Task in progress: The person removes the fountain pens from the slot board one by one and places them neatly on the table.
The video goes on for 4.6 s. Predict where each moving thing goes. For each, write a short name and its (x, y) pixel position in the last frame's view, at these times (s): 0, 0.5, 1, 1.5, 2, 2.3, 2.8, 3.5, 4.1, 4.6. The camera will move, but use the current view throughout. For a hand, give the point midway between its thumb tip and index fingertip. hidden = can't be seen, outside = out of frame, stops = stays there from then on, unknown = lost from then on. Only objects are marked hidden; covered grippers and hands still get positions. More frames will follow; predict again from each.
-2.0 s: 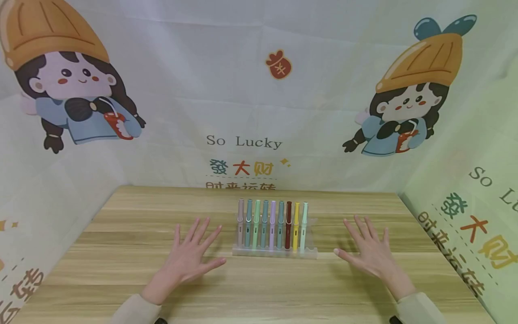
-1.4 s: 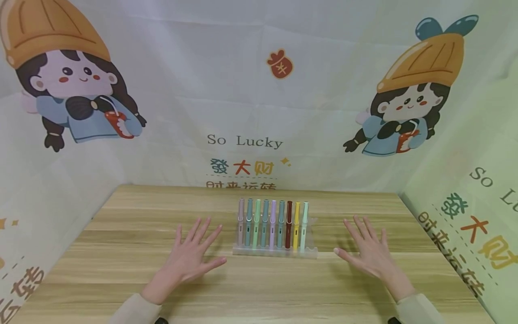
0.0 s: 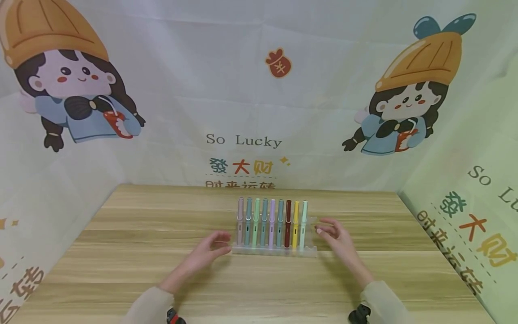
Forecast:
pale mint fountain pen: (303, 225) (303, 225) (303, 225) (303, 225) (303, 224) (305, 222) (312, 217) (324, 229) (324, 238) (325, 239)
right hand: (309, 221) (297, 223) (296, 222) (296, 222) (296, 221) (297, 219) (303, 213) (314, 222) (313, 228) (314, 230)

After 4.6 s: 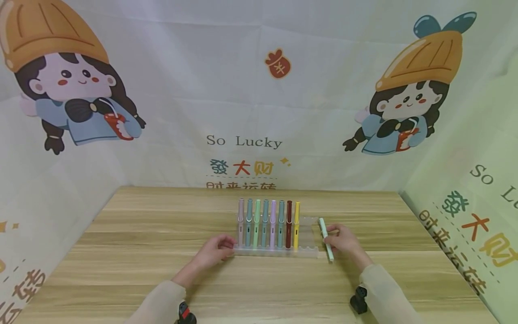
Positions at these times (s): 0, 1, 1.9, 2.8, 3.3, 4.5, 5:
yellow fountain pen: (296, 226) (296, 226) (296, 226) (297, 226) (299, 220) (334, 225) (335, 234)
right hand: (315, 231) (311, 223) (294, 221) (289, 220) (293, 214) (322, 217) (323, 224)

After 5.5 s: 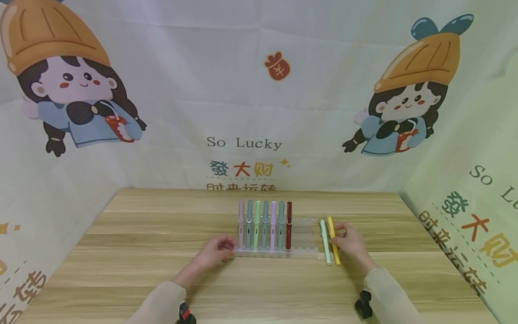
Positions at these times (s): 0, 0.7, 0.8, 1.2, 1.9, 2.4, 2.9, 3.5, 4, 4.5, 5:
right hand: (322, 230) (321, 231) (322, 231) (322, 231) (319, 225) (305, 226) (292, 222) (284, 220) (282, 219) (284, 214) (290, 213)

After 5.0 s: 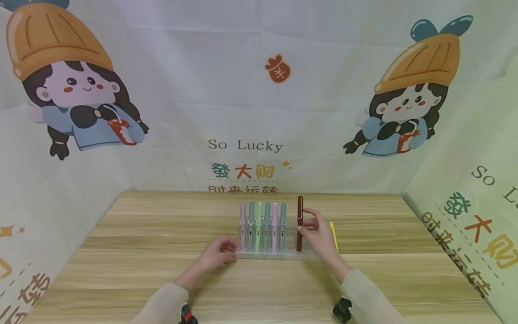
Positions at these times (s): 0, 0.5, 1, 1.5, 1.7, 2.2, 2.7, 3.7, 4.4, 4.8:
dark red fountain pen: (299, 223) (314, 225) (332, 227) (344, 234) (344, 238) (344, 243) stops
right hand: (292, 215) (305, 217) (321, 218) (332, 223) (331, 226) (331, 233) (330, 234) (332, 229) (311, 227) (298, 227)

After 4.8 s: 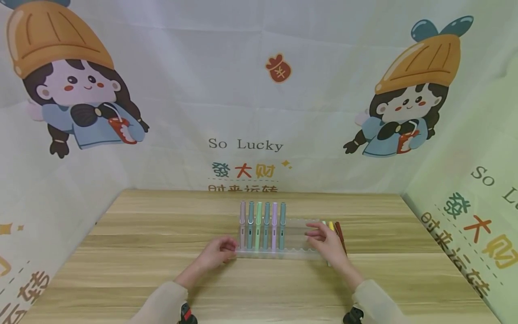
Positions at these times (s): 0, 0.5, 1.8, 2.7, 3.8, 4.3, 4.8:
blue-gray fountain pen: (282, 226) (282, 226) (282, 226) (303, 224) (341, 230) (351, 236) (352, 242)
right hand: (297, 226) (285, 222) (277, 219) (295, 214) (329, 218) (337, 224) (339, 231)

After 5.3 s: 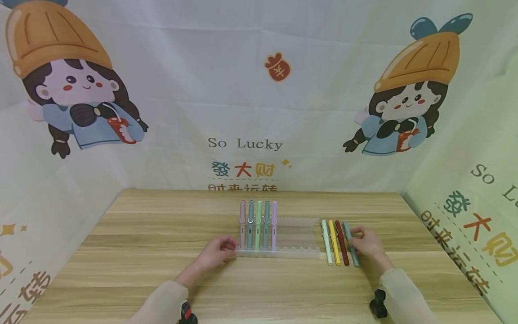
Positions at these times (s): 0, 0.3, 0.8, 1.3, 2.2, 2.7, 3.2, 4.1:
right hand: (337, 232) (336, 232) (336, 231) (329, 227) (295, 225) (279, 223) (271, 220) (269, 216)

